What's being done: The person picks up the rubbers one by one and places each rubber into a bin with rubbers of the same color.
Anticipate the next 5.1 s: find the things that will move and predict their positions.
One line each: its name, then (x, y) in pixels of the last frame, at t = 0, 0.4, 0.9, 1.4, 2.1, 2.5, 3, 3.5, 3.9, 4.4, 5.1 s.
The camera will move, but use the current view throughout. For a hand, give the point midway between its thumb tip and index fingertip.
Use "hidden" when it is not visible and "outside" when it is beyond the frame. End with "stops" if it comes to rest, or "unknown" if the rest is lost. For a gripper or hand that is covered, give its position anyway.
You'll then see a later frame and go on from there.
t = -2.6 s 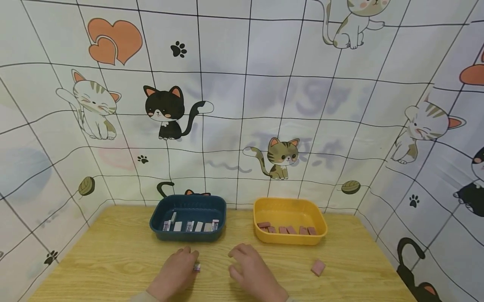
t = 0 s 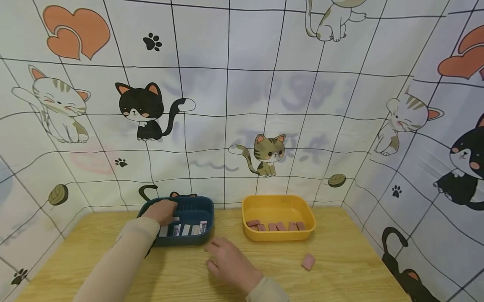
pink rubber: (309, 262) (309, 262) (309, 262) (309, 262) (309, 262) (309, 262) hidden hidden hidden (303, 267) (292, 258)
left hand: (176, 217) (178, 216) (186, 219) (198, 224) (213, 238) (220, 248) (232, 260) (243, 273) (248, 280) stops
right hand: (209, 255) (214, 255) (223, 252) (234, 251) (250, 248) (260, 246) (281, 249) (298, 257) (305, 266) (309, 270) (296, 259)

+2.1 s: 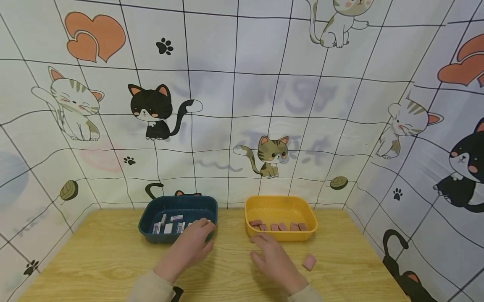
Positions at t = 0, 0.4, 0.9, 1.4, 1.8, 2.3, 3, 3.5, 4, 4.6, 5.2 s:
pink rubber: (309, 263) (309, 263) hidden hidden hidden (305, 266) (294, 256) (284, 235) (278, 220) (270, 216) (267, 217)
left hand: (217, 235) (224, 245) (235, 257) (246, 270) (251, 277) (253, 282) (251, 281) (253, 275) (258, 267) (262, 263) (265, 262)
right hand: (253, 246) (263, 245) (283, 248) (300, 257) (306, 265) (310, 269) (297, 258) (290, 237) (284, 224) (275, 218) (272, 219)

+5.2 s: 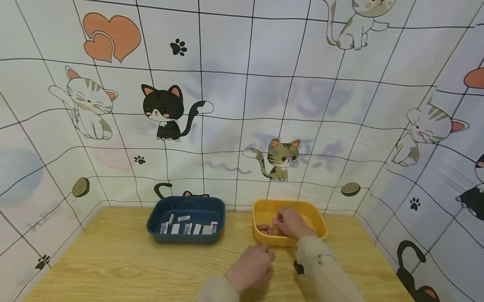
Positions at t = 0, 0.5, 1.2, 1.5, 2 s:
left hand: (273, 268) (269, 266) (244, 252) (233, 247) (208, 239)
right hand: (281, 223) (285, 217) (295, 226) (302, 227) (307, 228)

